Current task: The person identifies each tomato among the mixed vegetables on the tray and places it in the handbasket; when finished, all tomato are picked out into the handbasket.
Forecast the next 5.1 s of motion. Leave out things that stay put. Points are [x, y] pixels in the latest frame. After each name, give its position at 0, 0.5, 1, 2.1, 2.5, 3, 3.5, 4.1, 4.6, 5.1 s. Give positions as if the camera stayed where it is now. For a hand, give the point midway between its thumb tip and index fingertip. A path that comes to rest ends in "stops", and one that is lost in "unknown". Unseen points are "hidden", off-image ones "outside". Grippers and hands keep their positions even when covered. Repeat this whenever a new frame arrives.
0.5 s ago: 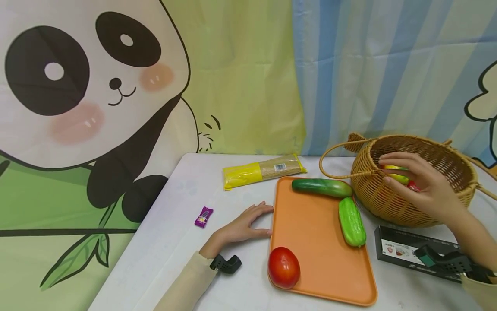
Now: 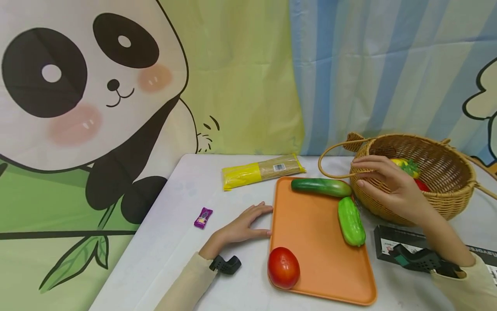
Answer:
red tomato: [283, 268] [283, 268] [283, 268] [283, 268] [284, 269] [285, 268] [287, 259] [300, 246] [319, 229] [337, 210]
right hand: [357, 177] [330, 185] [311, 209] [286, 258] [280, 274] [280, 272] [284, 264] [298, 250] [317, 234] [336, 216]

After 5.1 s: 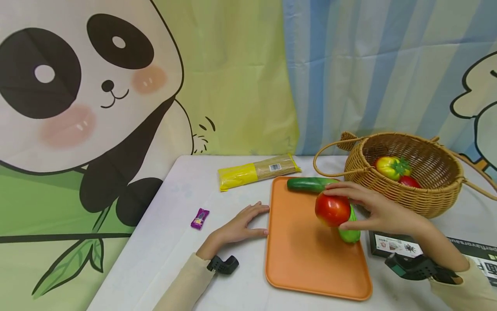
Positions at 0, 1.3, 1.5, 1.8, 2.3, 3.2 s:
red tomato: [332, 208] [394, 176] [405, 171] [416, 166] [423, 165] [414, 177]
right hand: [332, 213] [398, 182] [409, 173] [418, 167] [422, 164] [416, 174]

